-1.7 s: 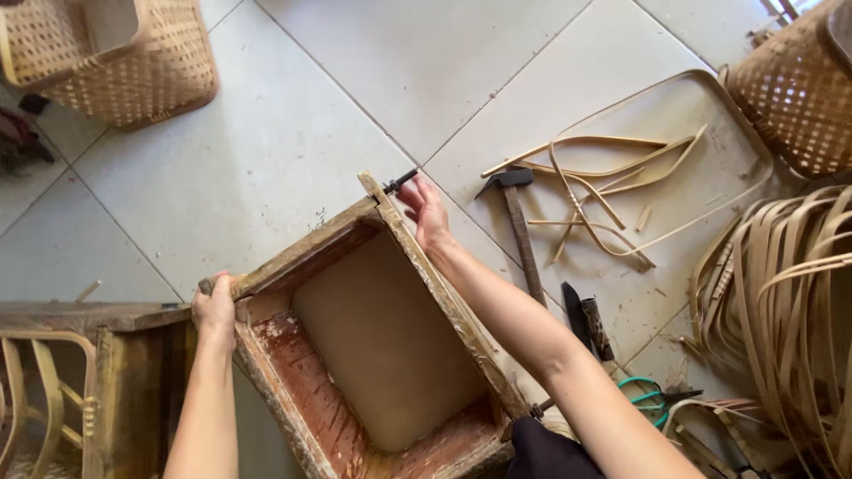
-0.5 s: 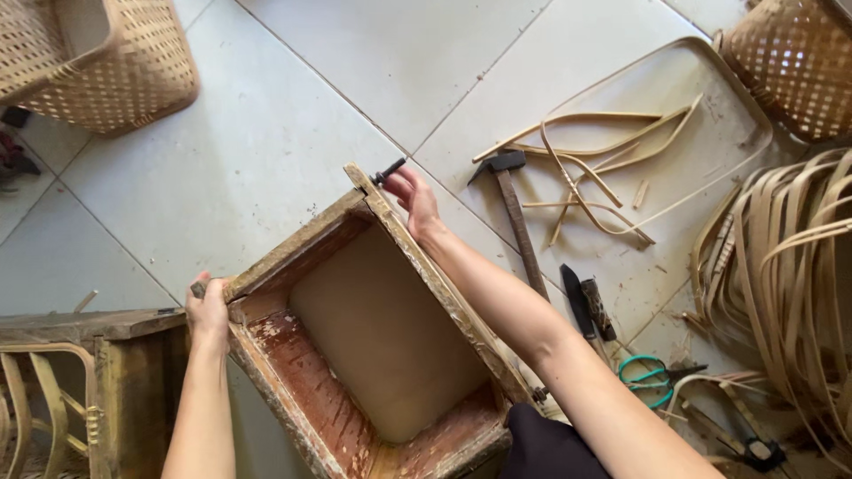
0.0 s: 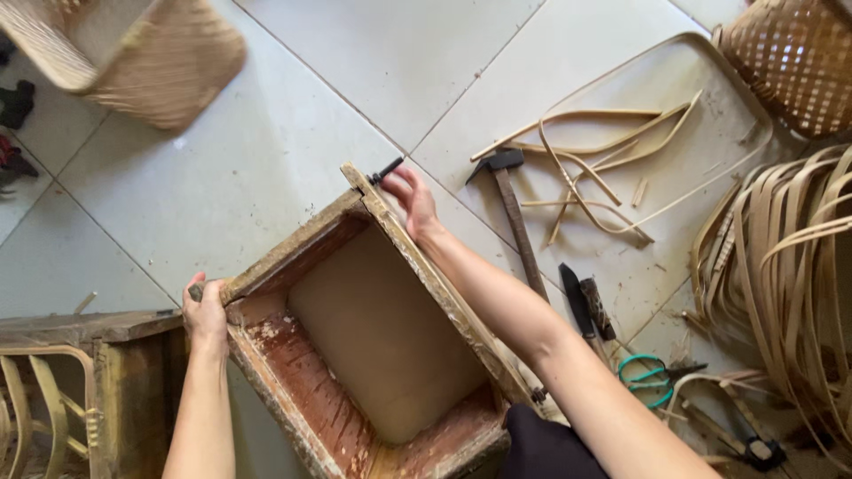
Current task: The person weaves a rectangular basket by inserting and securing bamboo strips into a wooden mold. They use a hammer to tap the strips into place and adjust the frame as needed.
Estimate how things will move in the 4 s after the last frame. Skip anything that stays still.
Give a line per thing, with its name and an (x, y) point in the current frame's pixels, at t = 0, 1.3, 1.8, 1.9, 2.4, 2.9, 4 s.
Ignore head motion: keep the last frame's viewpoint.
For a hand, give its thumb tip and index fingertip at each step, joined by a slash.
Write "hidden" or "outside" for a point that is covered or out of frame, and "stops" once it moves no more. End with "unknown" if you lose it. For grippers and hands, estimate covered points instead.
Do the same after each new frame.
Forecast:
rectangular wooden mold: (375, 335) (376, 339) (378, 340) (379, 340) (380, 337) (367, 327) (387, 351)
left hand: (219, 282)/(201, 274) (222, 285)/(218, 276) (221, 287)/(218, 278) (220, 285)/(219, 275) (224, 283)/(221, 272) (220, 271)/(218, 262) (220, 289)/(199, 287)
right hand: (410, 173)/(390, 170) (410, 178)/(395, 173) (408, 177)/(394, 176) (410, 179)/(393, 178) (412, 174)/(397, 172) (413, 168)/(407, 173) (379, 191)/(382, 174)

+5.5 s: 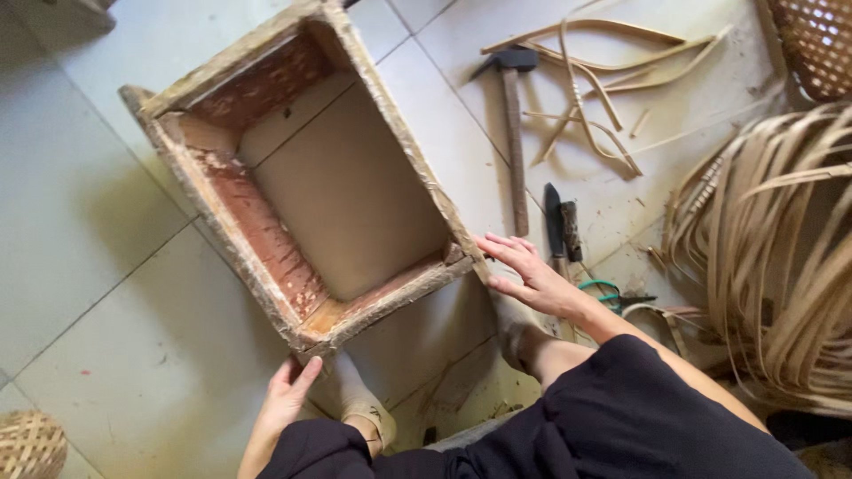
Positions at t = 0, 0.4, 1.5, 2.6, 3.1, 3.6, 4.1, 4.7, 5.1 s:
left hand: (315, 360)/(309, 346) (310, 351)/(288, 334) (318, 366)/(310, 352) (317, 374)/(292, 338) (319, 369)/(292, 335) (317, 370)/(294, 332) (317, 373)/(295, 337) (322, 377)/(297, 347) (321, 370)/(312, 350)
right hand: (494, 279)/(478, 239) (535, 239)/(507, 234) (527, 251)/(508, 247) (533, 250)/(515, 240) (533, 250)/(514, 240) (534, 253)/(514, 243) (531, 252)/(511, 248) (524, 257)/(518, 249) (491, 247)/(489, 237)

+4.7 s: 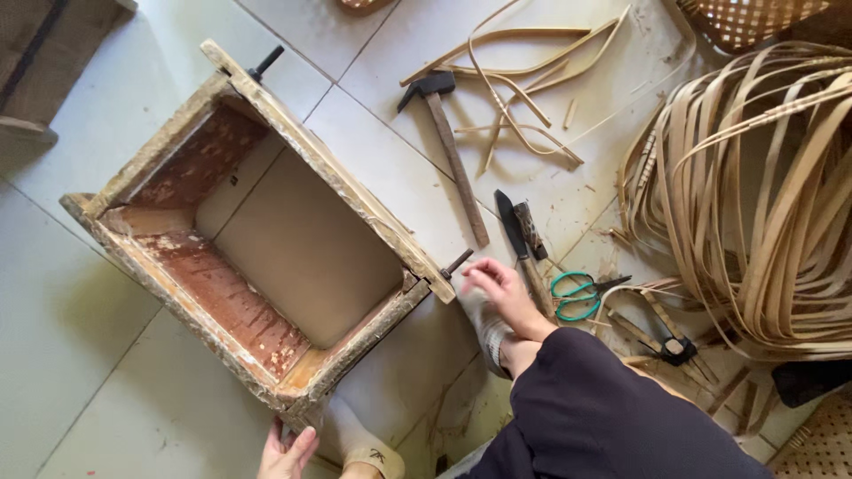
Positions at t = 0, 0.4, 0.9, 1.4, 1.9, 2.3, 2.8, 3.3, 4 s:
rectangular wooden mold: (264, 239) (261, 228) (265, 226) (268, 236) (270, 232) (274, 229) (289, 225) (286, 236) (280, 237)
dark metal socket wrench: (530, 232) (530, 232) (530, 232) (530, 232) (521, 218) (470, 253) hidden hidden hidden
left hand: (311, 428)/(283, 402) (308, 421)/(299, 402) (320, 420)/(323, 402) (314, 426)/(320, 412) (319, 427)/(292, 397) (322, 421)/(293, 395) (326, 419)/(309, 391) (321, 426)/(318, 392) (340, 398)/(342, 403)
right hand: (472, 267)/(467, 259) (438, 264)/(434, 255) (443, 267)/(430, 253) (439, 266)/(427, 251) (517, 228)/(525, 207) (483, 247)/(451, 246) (474, 266)/(464, 260) (467, 261)/(456, 258) (460, 263)/(456, 255)

